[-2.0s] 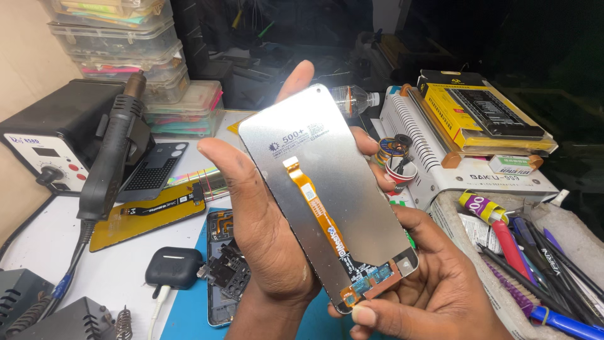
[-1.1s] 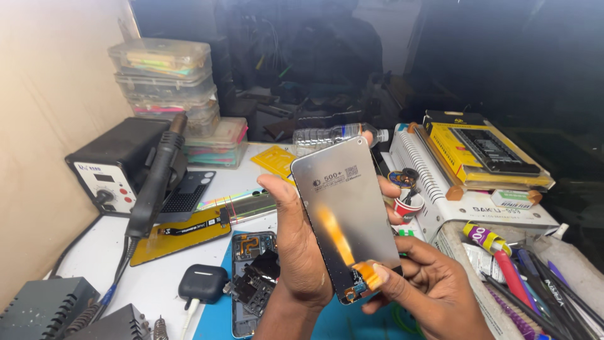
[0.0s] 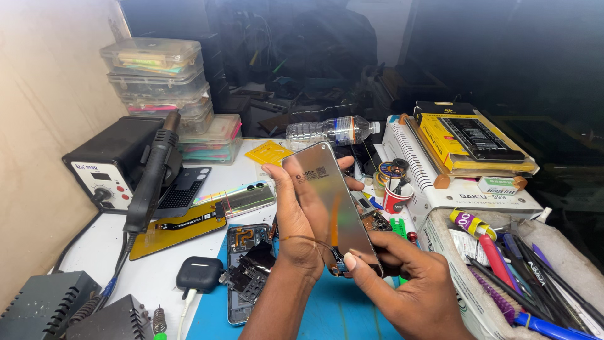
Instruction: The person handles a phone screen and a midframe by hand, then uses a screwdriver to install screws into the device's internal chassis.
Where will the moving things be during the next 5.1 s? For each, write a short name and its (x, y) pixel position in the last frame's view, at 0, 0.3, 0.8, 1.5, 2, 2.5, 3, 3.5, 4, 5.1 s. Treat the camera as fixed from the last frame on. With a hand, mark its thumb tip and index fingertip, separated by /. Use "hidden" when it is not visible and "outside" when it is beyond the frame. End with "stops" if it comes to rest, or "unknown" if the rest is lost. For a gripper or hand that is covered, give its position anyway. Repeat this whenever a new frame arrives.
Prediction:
phone screen with silver back and orange flex cable: (330, 208) (331, 210) (335, 212) (321, 212) (317, 212) (319, 214) (327, 211) (349, 223) (355, 227) (349, 224)
left hand: (261, 168)/(331, 154) (262, 167)/(344, 158) (263, 168)/(351, 153) (253, 169)/(333, 160) (248, 172)/(318, 172) (252, 167)/(327, 164) (269, 162)/(354, 161) (301, 161)/(385, 177) (315, 164)/(392, 185) (306, 161)/(347, 183)
right hand: (355, 267)/(354, 234) (353, 269)/(356, 245) (358, 252)/(351, 236) (362, 242)/(355, 222) (356, 248)/(355, 226) (329, 283)/(333, 241) (327, 282)/(330, 244) (333, 273)/(343, 221) (336, 270)/(349, 217) (342, 257)/(359, 208)

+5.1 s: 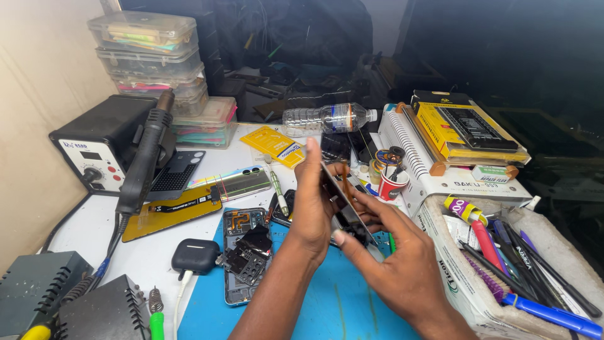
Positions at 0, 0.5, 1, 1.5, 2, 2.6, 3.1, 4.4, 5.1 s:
phone screen with silver back and orange flex cable: (347, 208) (350, 191) (345, 193) (332, 190) (327, 193) (321, 194) (323, 197) (235, 181) hidden
left hand: (305, 144)/(345, 168) (308, 141)/(357, 152) (293, 143)/(376, 161) (270, 147)/(354, 154) (254, 148)/(338, 152) (249, 155)/(328, 159) (251, 152)/(330, 162) (229, 174)/(222, 172) (203, 166)/(219, 163)
right hand: (339, 239)/(357, 192) (375, 215)/(369, 203) (374, 213)/(359, 204) (399, 197)/(357, 203) (395, 207)/(352, 199) (356, 232)/(347, 195) (354, 231)/(348, 197) (400, 199)/(390, 197) (349, 243)/(384, 206)

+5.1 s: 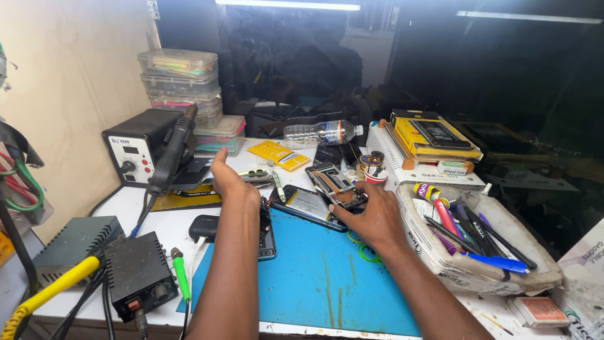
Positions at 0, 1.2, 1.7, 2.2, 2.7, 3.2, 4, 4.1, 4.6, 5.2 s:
silver and black phone midframe: (335, 185) (351, 165) (340, 153) (317, 168) (312, 175) (305, 175) (301, 177) (302, 178) (300, 179) (274, 174)
left hand: (224, 148)/(235, 152) (345, 188)/(352, 134) (341, 162)/(346, 136) (288, 127)/(320, 127) (270, 124)/(317, 132) (255, 130)/(308, 131) (250, 136)/(295, 126) (251, 136)/(297, 128) (249, 139)/(297, 129) (206, 157)/(253, 131)
right hand: (333, 211)/(361, 185) (346, 189)/(390, 163) (370, 178)/(401, 156) (386, 167)/(395, 162) (388, 168)/(393, 165) (445, 105)/(441, 108) (471, 194)/(470, 201) (470, 206)/(474, 212) (484, 196)/(489, 196) (357, 278)/(361, 254)

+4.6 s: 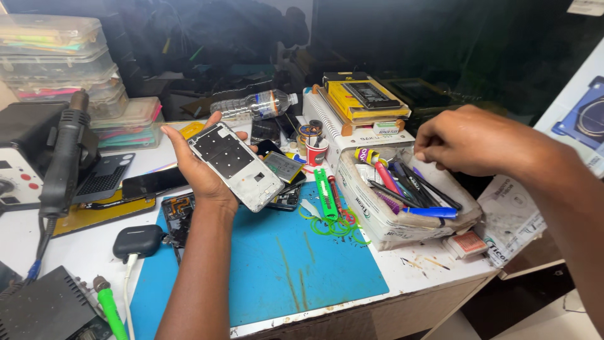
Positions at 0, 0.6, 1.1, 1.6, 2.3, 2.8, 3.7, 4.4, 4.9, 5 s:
silver and black phone midframe: (235, 166) (204, 164) (235, 237) (242, 280) (250, 274) (270, 252) (279, 248) stops
black and copper screwdriver: hidden hidden hidden hidden hidden (373, 225) (370, 279) (360, 280) (353, 285) (353, 287)
left hand: (160, 132)/(220, 110) (108, 162)/(166, 119) (140, 203)/(211, 178) (159, 256)/(212, 218) (186, 240)/(216, 215) (256, 216)/(245, 209) stops
right hand: (418, 155)/(421, 154) (311, 260)/(312, 235) (327, 252)/(327, 238) (233, 197)/(220, 187) (204, 182)/(196, 167) (369, 226)/(363, 218) (346, 272)/(347, 266) (337, 274)/(340, 273) (331, 281)/(334, 273) (331, 285)/(333, 274)

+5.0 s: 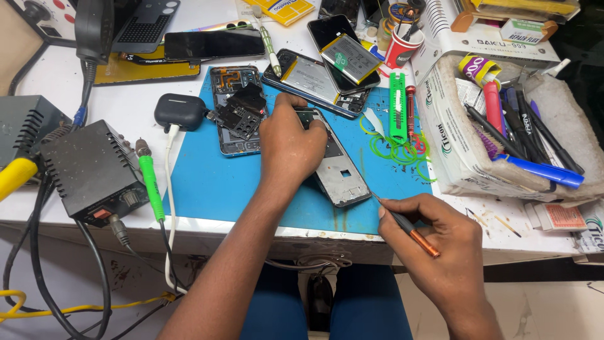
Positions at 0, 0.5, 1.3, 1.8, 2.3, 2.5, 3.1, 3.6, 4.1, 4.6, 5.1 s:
black and copper screwdriver: (407, 225) (406, 221) (404, 219) (404, 215) (405, 216) (409, 221) (408, 220) (406, 216) (404, 211) (405, 214) (405, 209)
right hand: (382, 216)/(386, 205) (386, 212)/(387, 200) (383, 206)/(387, 199) (381, 206)/(384, 200) (381, 204)/(385, 198) (381, 207)/(385, 199) (382, 208)/(385, 198) (381, 205)/(385, 197) stops

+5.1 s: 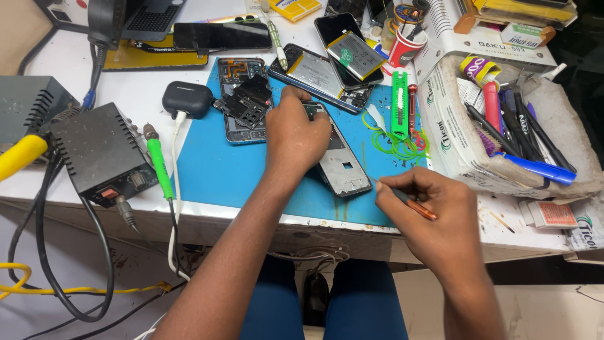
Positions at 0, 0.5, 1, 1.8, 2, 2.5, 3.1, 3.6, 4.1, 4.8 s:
silver and black phone midframe: (335, 150) (333, 150) (334, 150) (340, 157) (346, 163) stops
black and copper screwdriver: (405, 198) (402, 195) (403, 192) (411, 211) (420, 218) (413, 214) (408, 210) (409, 209) (409, 206) (410, 202)
left hand: (319, 113)/(303, 98) (318, 114)/(302, 99) (317, 113)/(301, 98) (324, 116)/(310, 100) (329, 117)/(315, 104) (328, 117)/(316, 109) (327, 118)/(314, 109) stops
right hand: (380, 190)/(383, 184) (376, 189)/(378, 182) (379, 186)/(380, 180) (387, 197)/(387, 188) (397, 205)/(398, 198) (392, 194)/(394, 198) (388, 198)/(390, 195) (385, 195)/(389, 194) (387, 191)/(390, 193) (389, 187)/(389, 190)

